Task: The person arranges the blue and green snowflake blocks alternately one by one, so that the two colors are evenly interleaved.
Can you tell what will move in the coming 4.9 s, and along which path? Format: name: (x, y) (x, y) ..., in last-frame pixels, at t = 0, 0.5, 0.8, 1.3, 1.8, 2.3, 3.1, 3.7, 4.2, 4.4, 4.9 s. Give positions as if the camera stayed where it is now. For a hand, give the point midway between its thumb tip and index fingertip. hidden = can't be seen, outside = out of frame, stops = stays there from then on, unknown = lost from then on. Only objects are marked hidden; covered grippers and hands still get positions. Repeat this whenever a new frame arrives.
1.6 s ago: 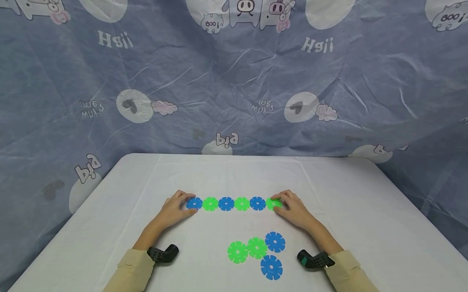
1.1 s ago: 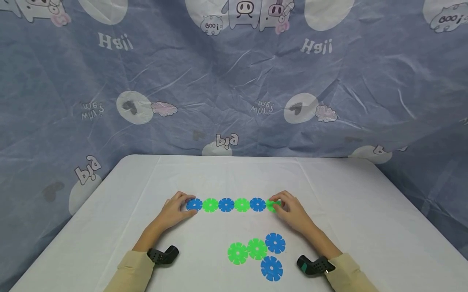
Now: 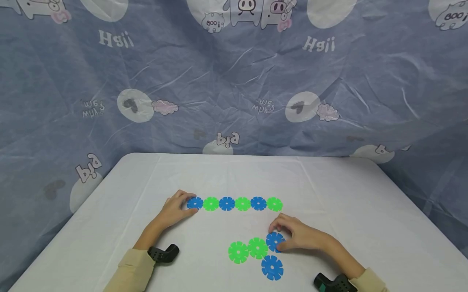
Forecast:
blue snowflake block: (276, 242) (276, 241) (279, 239) (285, 213) (292, 201) (292, 204) stops
right hand: (278, 241) (281, 242) (281, 237) (289, 210) (300, 200) (300, 204) (297, 207) (289, 206) (262, 237) (260, 243) (260, 247)

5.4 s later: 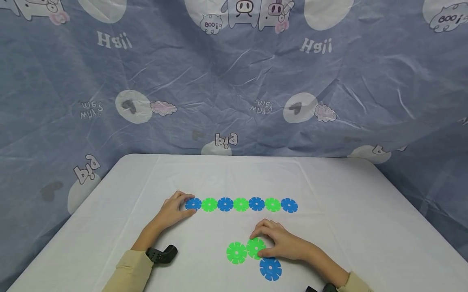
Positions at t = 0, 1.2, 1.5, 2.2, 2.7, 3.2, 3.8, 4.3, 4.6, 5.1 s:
green snowflake block: (256, 248) (263, 233) (278, 214) (307, 203) stops
right hand: (257, 248) (265, 229) (281, 210) (312, 198) (312, 202) (311, 203) (310, 203) (299, 208) (282, 230) (270, 259)

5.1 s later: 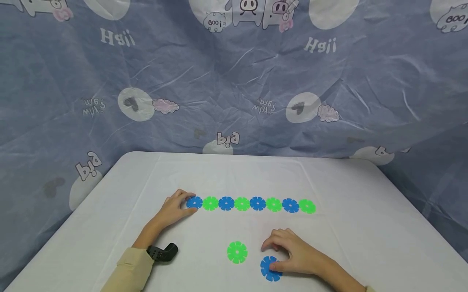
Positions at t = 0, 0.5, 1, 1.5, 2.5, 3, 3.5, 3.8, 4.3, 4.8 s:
blue snowflake block: (271, 268) (271, 268) (271, 269) (271, 269) (272, 266) (276, 258) (306, 209) (322, 202) (326, 203) (325, 205)
right hand: (271, 259) (277, 269) (277, 270) (277, 269) (277, 267) (282, 253) (312, 204) (331, 197) (333, 201) (332, 204)

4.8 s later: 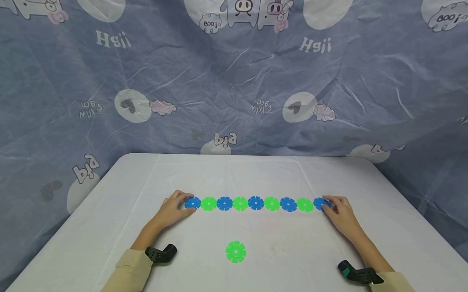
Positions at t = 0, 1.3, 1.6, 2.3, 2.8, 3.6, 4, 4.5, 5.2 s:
right hand: (329, 203) (323, 200) (304, 205) (261, 232) (240, 252) stops

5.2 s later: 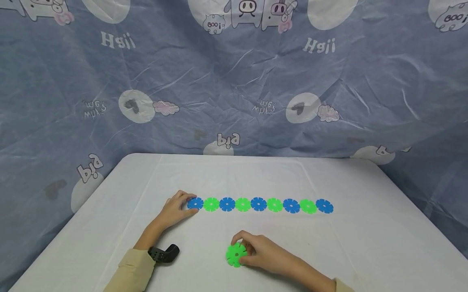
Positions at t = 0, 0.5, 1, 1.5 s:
green snowflake block: (237, 255) (268, 223) (315, 200) (342, 201)
right hand: (240, 254) (271, 221) (321, 197) (349, 198)

